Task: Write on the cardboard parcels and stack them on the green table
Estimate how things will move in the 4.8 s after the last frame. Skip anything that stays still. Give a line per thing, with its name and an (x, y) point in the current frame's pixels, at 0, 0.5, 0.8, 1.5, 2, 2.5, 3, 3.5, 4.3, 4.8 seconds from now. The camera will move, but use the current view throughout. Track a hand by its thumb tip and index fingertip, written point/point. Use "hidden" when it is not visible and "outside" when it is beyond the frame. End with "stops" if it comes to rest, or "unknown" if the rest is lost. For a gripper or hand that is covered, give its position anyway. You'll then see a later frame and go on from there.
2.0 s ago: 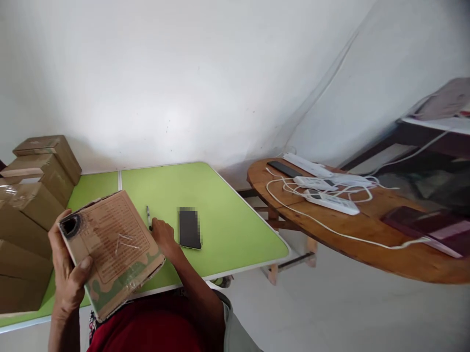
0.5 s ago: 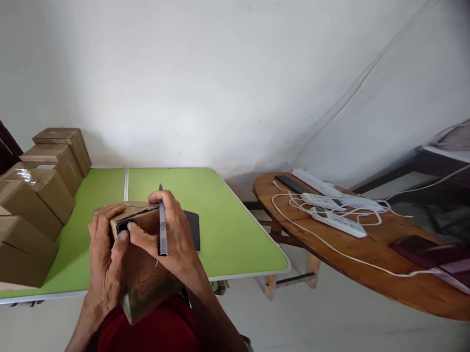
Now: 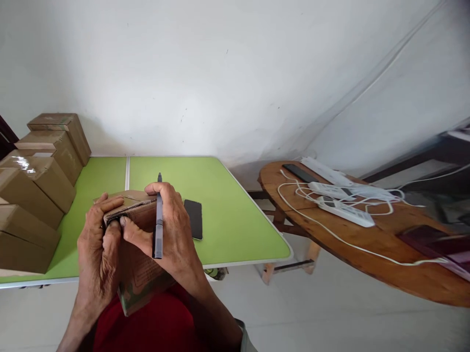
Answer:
cardboard box with green print: (140, 256) (137, 253) (136, 252) (144, 243) (142, 243) (142, 242) (127, 231) (128, 229) (134, 234) (145, 224)
black and clear pen: (159, 219) (157, 221) (161, 220) (179, 217) (187, 219) (222, 187) (167, 198) (169, 209) stops
smartphone: (194, 219) (194, 219) (194, 219) (194, 219) (194, 219) (194, 219) (194, 219) (195, 210) (232, 208) (99, 273)
left hand: (114, 217)/(122, 205) (117, 214)/(126, 206) (126, 228)/(128, 204) (135, 237)/(124, 196) (133, 233)/(122, 195) (124, 230)/(113, 194) (111, 220)/(99, 187) (113, 218)/(101, 186) (114, 219)/(105, 190) unknown
right hand: (126, 219)/(143, 195) (125, 218)/(142, 194) (132, 209)/(147, 188) (159, 222)/(156, 222) (155, 220)/(152, 226) (193, 172)/(184, 172) (166, 209)/(167, 207) (180, 218)/(197, 214) (204, 221)/(195, 209) outside/(93, 250)

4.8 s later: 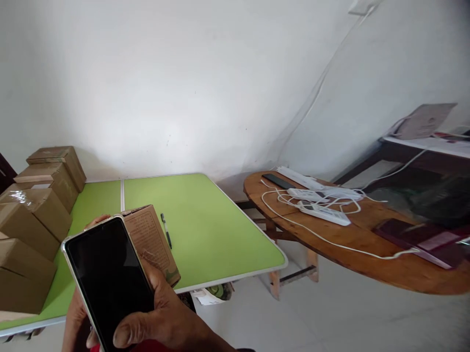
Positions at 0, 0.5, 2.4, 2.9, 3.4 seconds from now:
cardboard box with green print: (145, 244) (154, 233) (121, 219) (123, 189) (140, 169)
smartphone: (110, 284) (137, 275) (196, 242) stops
right hand: outside/(98, 274) (137, 331)/(125, 260) (151, 221)/(128, 221) (137, 210)/(146, 182) (148, 182)/(152, 170)

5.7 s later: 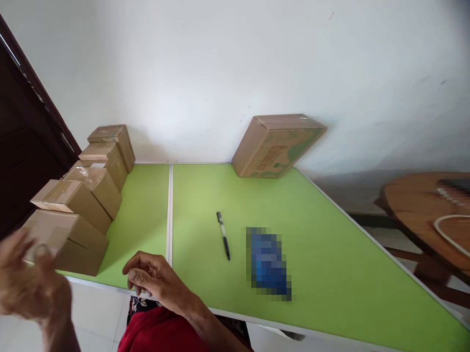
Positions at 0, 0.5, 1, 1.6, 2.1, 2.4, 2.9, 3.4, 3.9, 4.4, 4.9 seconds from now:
black and clear pen: (223, 236) (223, 236) (223, 236) (223, 236) (223, 236) (223, 236) (223, 236) (223, 236) (223, 236) (223, 236) (223, 218)
small plain cardboard box: (68, 243) (97, 243) (141, 221) (167, 218) (185, 225) (196, 227) (235, 233) (267, 258) (248, 251) (210, 231) (208, 234)
right hand: (123, 276)/(123, 280) (132, 254)/(135, 222) (167, 235)/(161, 220) (188, 222)/(176, 219) (203, 225)/(178, 232) (219, 215)/(199, 220) (211, 197)/(229, 210) (226, 214)/(254, 213) (204, 209)/(237, 204) (203, 203)/(205, 206) (224, 234)/(223, 232)

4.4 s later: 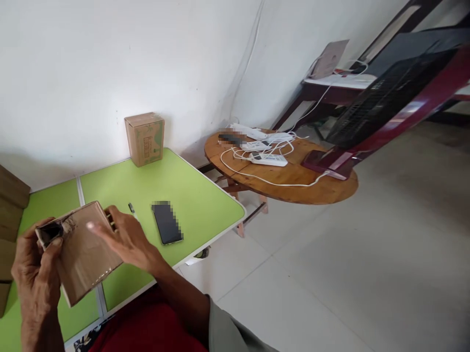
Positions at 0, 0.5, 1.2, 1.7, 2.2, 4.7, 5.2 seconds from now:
black and clear pen: (132, 209) (132, 218) (96, 229) (100, 238) (114, 228) (130, 226) (130, 226)
smartphone: (167, 223) (167, 223) (167, 223) (167, 223) (167, 223) (30, 308) (22, 328)
small plain cardboard box: (82, 250) (83, 253) (95, 264) (93, 262) (91, 260) hidden hidden
left hand: (60, 238)/(51, 222) (58, 238)/(52, 222) (73, 248)/(63, 225) unknown
right hand: (87, 223)/(101, 220) (138, 231)/(137, 230) (77, 238)/(90, 235) (68, 249)/(79, 246) (81, 239)/(93, 242) outside/(46, 290) outside/(40, 290)

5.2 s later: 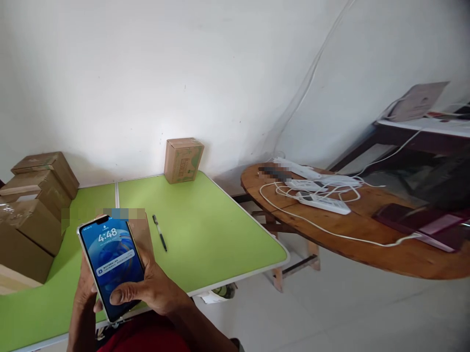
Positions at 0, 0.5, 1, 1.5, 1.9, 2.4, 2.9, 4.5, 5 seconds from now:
smartphone: (115, 266) (144, 250) (184, 222) (175, 226) (174, 228) (178, 231) stops
small plain cardboard box: hidden (110, 257) (122, 249) (122, 248) (117, 254) (111, 260) (120, 225) (193, 168) (194, 175)
right hand: (106, 312)/(100, 256) (134, 287)/(127, 250) (176, 221)/(181, 221) (173, 225)/(179, 226) (176, 232)/(178, 228) (139, 241)/(99, 264) (129, 255)/(146, 206) (196, 179)/(200, 175) (200, 195)/(209, 192)

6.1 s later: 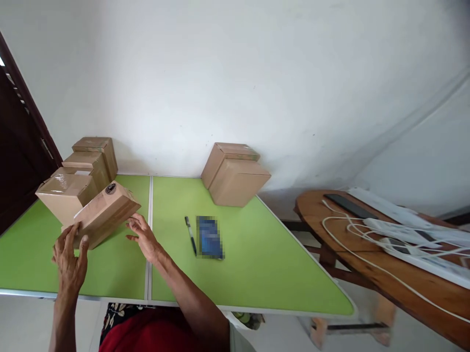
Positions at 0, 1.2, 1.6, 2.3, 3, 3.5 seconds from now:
narrow cardboard box with white label: (103, 216) (163, 232) (156, 227) (185, 257) (189, 254) (176, 257)
left hand: (86, 237)/(79, 225) (140, 232)/(151, 235) (136, 222)/(148, 218) (160, 234)/(166, 229) (180, 219)/(159, 192) (158, 209)/(147, 194)
right hand: (128, 225)/(129, 215) (184, 219)/(171, 216) (196, 227)/(186, 228) (175, 233)/(181, 205) (180, 207)/(185, 193) (165, 209)/(169, 191)

